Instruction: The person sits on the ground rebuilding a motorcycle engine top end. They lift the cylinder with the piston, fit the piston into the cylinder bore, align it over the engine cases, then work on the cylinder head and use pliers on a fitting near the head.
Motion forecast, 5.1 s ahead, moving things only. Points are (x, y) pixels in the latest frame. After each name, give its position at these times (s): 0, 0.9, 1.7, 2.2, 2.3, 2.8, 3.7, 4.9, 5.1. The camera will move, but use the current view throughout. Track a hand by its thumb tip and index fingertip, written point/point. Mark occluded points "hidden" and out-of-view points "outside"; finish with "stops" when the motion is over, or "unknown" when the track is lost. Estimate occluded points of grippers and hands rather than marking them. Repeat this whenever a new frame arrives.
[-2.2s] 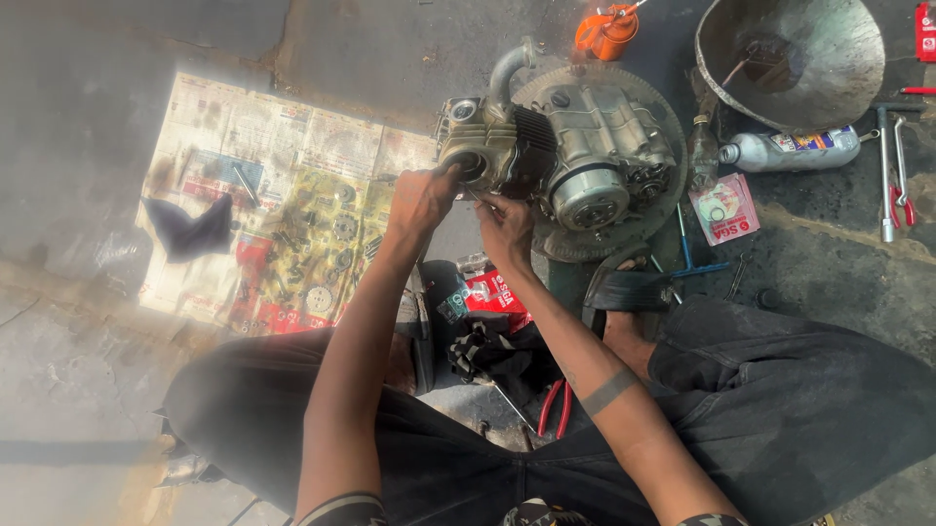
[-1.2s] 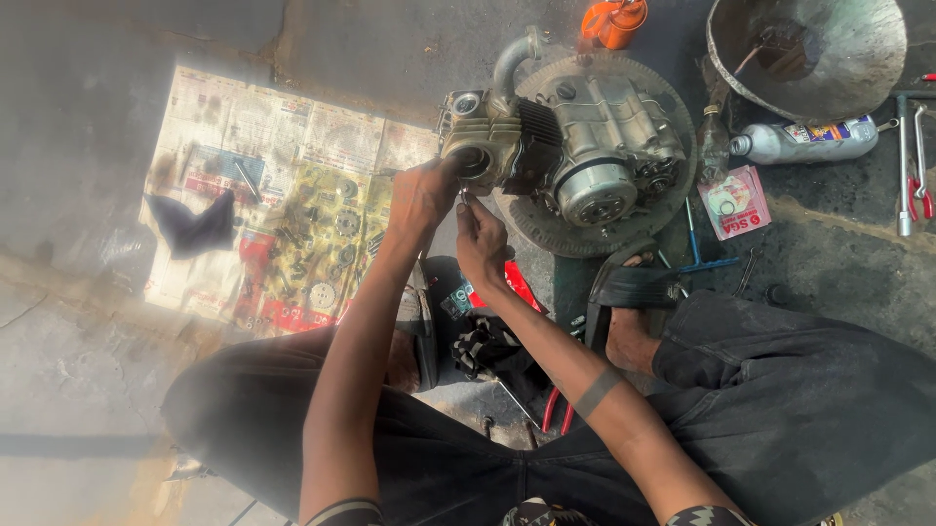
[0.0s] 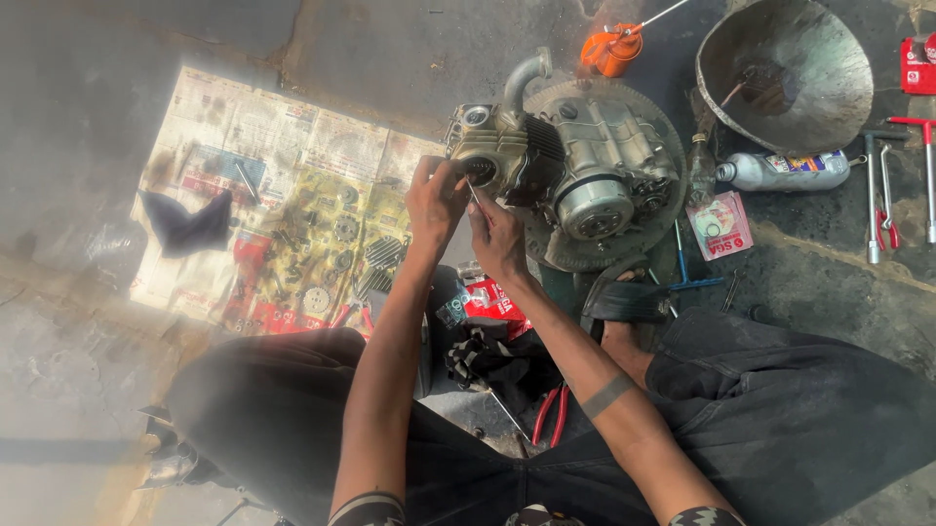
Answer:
left hand: (468, 178)/(460, 166) (472, 171)/(457, 153) (476, 167)/(461, 143) (481, 169)/(459, 145) (480, 171)/(458, 144) (481, 171)/(465, 151) (484, 188)/(477, 162) (476, 171)/(455, 160) (473, 172)/(454, 156)
right hand: (473, 205)/(469, 181) (484, 243)/(489, 232) (508, 74)/(505, 92) (508, 73)/(509, 97) (509, 78)/(508, 97) (540, 142)/(549, 127) (490, 162)/(493, 158) (485, 156)/(503, 155) (488, 153)/(502, 150)

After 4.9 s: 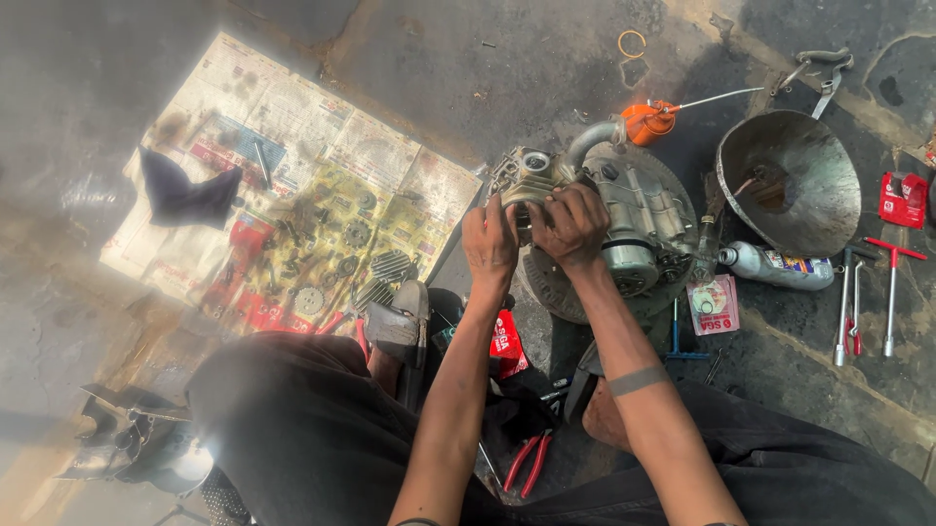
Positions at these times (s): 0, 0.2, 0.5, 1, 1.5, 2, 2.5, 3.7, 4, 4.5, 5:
motorcycle engine with cylinder head: (592, 213) (592, 210) (589, 209) (589, 205) (589, 207) (591, 207) (592, 206) (589, 226) (582, 218) (583, 223) (567, 213)
left hand: (510, 208)/(495, 193) (507, 208)/(495, 189) (506, 211)/(493, 186) (503, 211)/(490, 192) (499, 206)/(489, 193) (504, 203)/(493, 192) (508, 212)/(490, 194) (539, 185)/(506, 158) (537, 177)/(499, 156) (534, 180)/(493, 162) (480, 247)/(459, 248)
right hand: (531, 199)/(548, 203) (534, 197)/(549, 198) (535, 196)/(545, 192) (535, 199)/(542, 194) (525, 197)/(541, 194) (530, 196)/(543, 194) (537, 200)/(545, 193) (625, 181)/(635, 177) (606, 192)/(623, 183) (605, 195)/(624, 188) (508, 428)/(499, 414)

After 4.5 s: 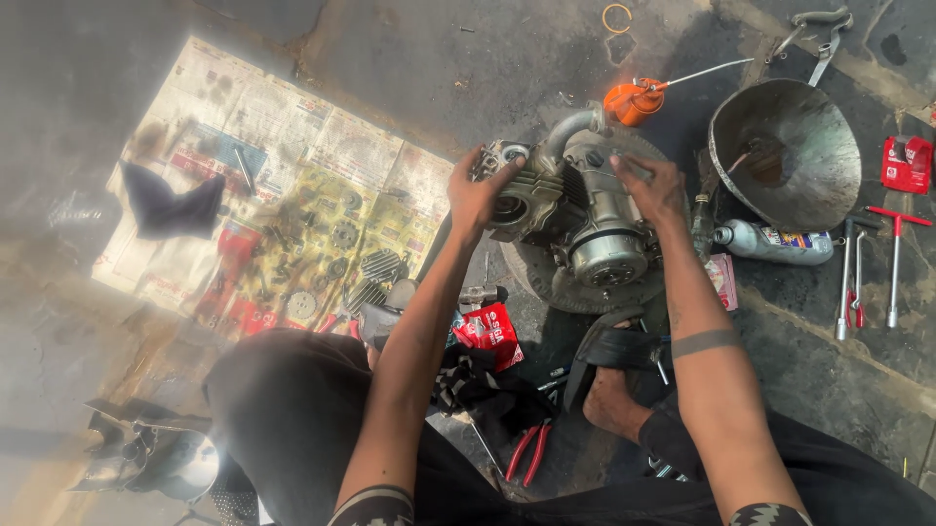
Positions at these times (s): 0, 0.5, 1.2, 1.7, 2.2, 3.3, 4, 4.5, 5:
motorcycle engine with cylinder head: (575, 207) (559, 198) stops
left hand: (519, 168)/(481, 151) (474, 237)/(455, 238) (431, 209)/(403, 194) unknown
right hand: (595, 177)/(617, 169) (515, 412)/(506, 399) (509, 336)/(499, 329) (574, 235)/(557, 213) (553, 245)/(538, 219) (518, 215)/(517, 167) (500, 180)/(496, 167) (546, 161)/(543, 137) (559, 128)/(571, 87)

